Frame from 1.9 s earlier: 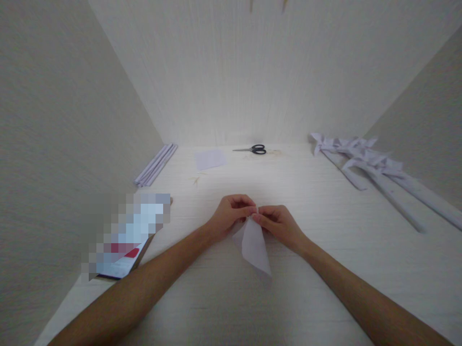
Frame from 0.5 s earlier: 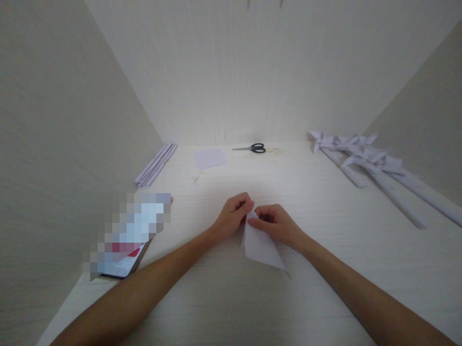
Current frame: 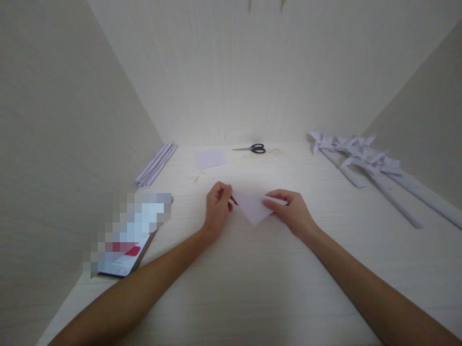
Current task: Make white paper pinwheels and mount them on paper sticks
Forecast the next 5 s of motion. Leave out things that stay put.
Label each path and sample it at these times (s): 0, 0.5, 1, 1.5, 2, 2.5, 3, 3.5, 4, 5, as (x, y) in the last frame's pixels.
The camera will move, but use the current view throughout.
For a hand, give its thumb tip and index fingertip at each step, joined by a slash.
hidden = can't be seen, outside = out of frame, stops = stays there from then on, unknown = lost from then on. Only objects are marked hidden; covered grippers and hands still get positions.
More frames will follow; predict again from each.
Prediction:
folded white paper triangle: (255, 207) (278, 200) (276, 206) (281, 207) (282, 208) (282, 210) (282, 211) (283, 212) (284, 211) (281, 208)
left hand: (233, 185)/(231, 196) (256, 205)/(250, 213) (260, 207)/(246, 221) (262, 213)/(247, 224) stops
right hand: (263, 201)/(264, 199) (284, 185)/(288, 187) (278, 189)/(282, 189) (291, 182)/(286, 183) (293, 184)/(293, 182) (295, 185)/(297, 183) (296, 184)/(298, 183) (298, 186)/(298, 186) (298, 186)/(301, 188) (296, 179)/(298, 187)

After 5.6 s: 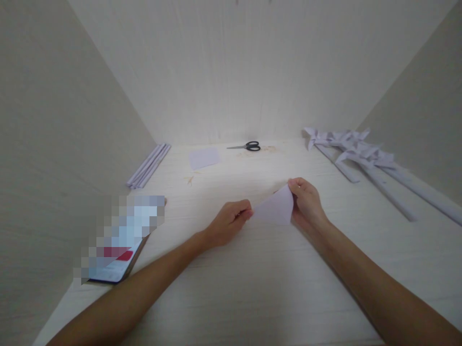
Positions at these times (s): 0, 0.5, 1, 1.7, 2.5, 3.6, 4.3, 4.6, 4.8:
folded white paper triangle: (277, 209) (278, 213) (267, 213) (263, 216) (268, 211) (263, 220) (261, 224) (262, 223) (260, 230)
left hand: (253, 210)/(244, 222) (262, 218)/(249, 229) (255, 202)/(248, 214) (261, 205)/(249, 216) (254, 206)/(244, 218) (257, 208)/(251, 219) (255, 213)/(247, 223) stops
right hand: (286, 177)/(292, 185) (280, 181)/(285, 190) (282, 185)/(283, 191) (276, 186)/(278, 194) (282, 181)/(285, 188) (270, 188)/(274, 193) (288, 180)/(299, 179) (270, 187)/(275, 199) (265, 193)/(273, 206)

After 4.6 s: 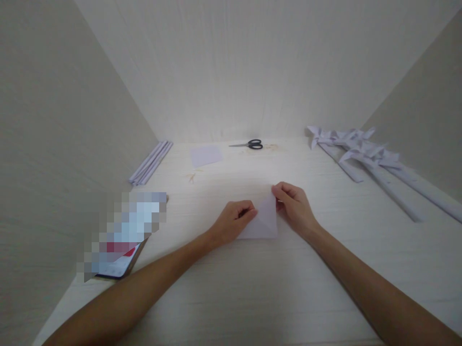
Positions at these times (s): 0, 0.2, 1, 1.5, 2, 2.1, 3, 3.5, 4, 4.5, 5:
folded white paper triangle: (263, 221) (261, 229) (264, 221) (301, 194) (252, 242) (252, 239) (266, 213) (267, 214) (268, 211) (268, 208) (243, 203)
left hand: (257, 210)/(249, 221) (259, 211)/(251, 222) (258, 210)/(249, 220) (253, 213)/(243, 222) (260, 208)/(253, 218) (259, 208)/(251, 219) (245, 195)/(246, 201) (254, 209)/(251, 215) (248, 195)/(249, 194) (260, 213)/(257, 215) (235, 186)/(233, 193)
right hand: (272, 185)/(277, 198) (267, 192)/(274, 205) (275, 185)/(282, 199) (304, 171)/(310, 182) (255, 201)/(264, 214) (258, 198)/(266, 212) (278, 182)/(284, 194) (278, 183)/(282, 194) unknown

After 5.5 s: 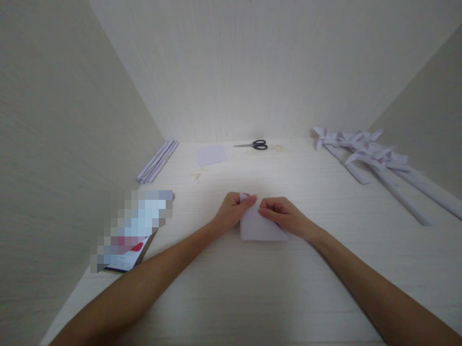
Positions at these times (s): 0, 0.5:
folded white paper triangle: (257, 225) (245, 203)
left hand: (258, 196)/(249, 211) (234, 181)/(229, 196)
right hand: (258, 210)/(266, 219) (267, 202)/(274, 213)

